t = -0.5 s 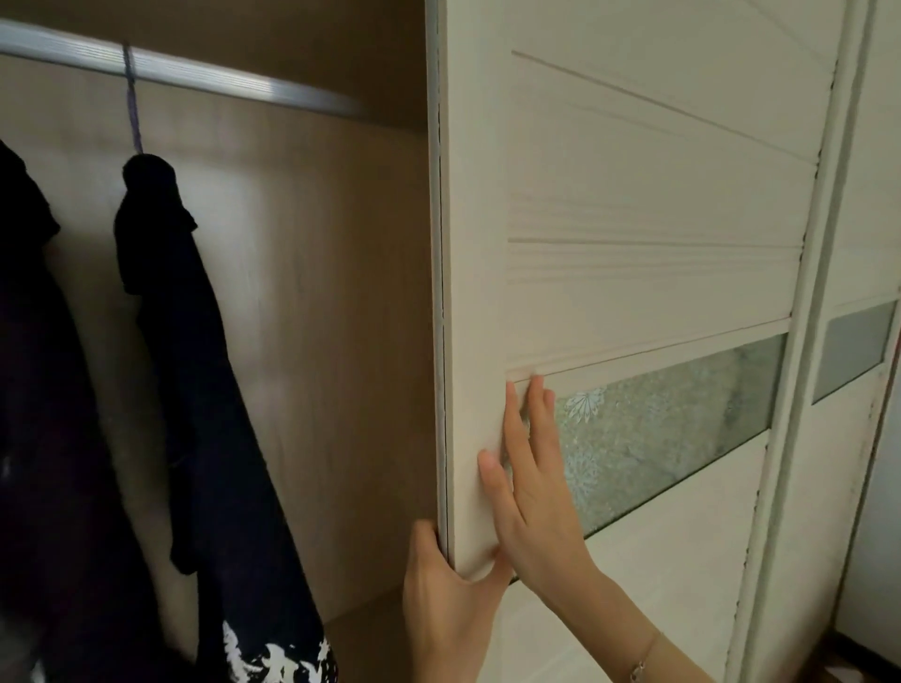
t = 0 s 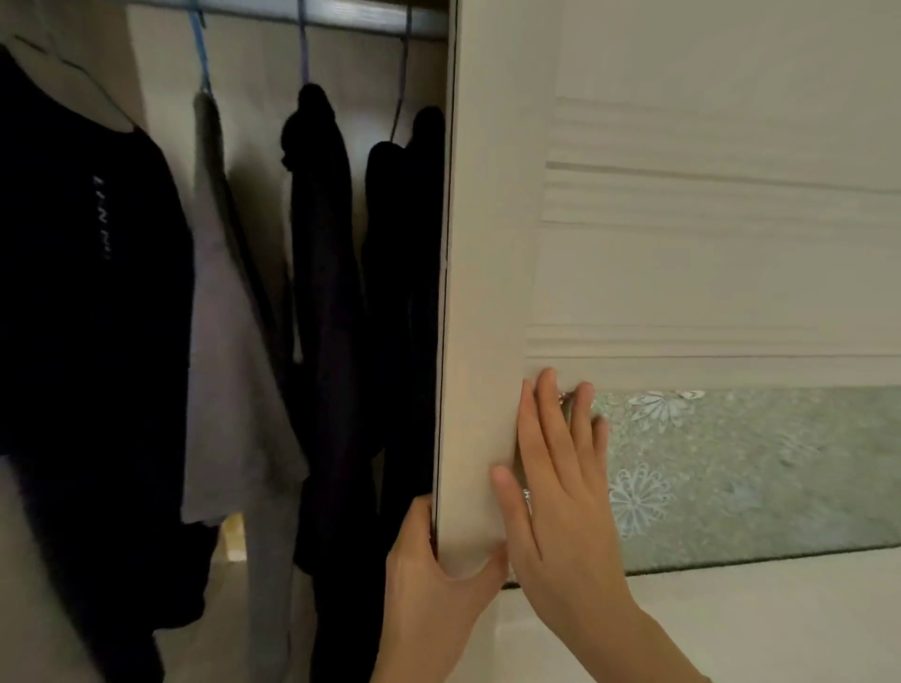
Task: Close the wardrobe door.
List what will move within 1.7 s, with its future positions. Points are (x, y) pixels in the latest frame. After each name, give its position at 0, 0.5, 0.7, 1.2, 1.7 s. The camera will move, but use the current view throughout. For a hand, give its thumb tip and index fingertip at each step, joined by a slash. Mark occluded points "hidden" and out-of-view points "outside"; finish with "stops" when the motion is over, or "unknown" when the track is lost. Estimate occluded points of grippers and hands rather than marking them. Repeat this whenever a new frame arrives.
white sliding wardrobe door: (690, 324) (328, 316) (216, 314) (45, 334) (25, 334)
left hand: (518, 551)/(467, 508) (184, 541)/(103, 498) outside outside outside
right hand: (497, 455)/(524, 376) (170, 484)/(190, 394) (53, 504)/(76, 409) outside outside

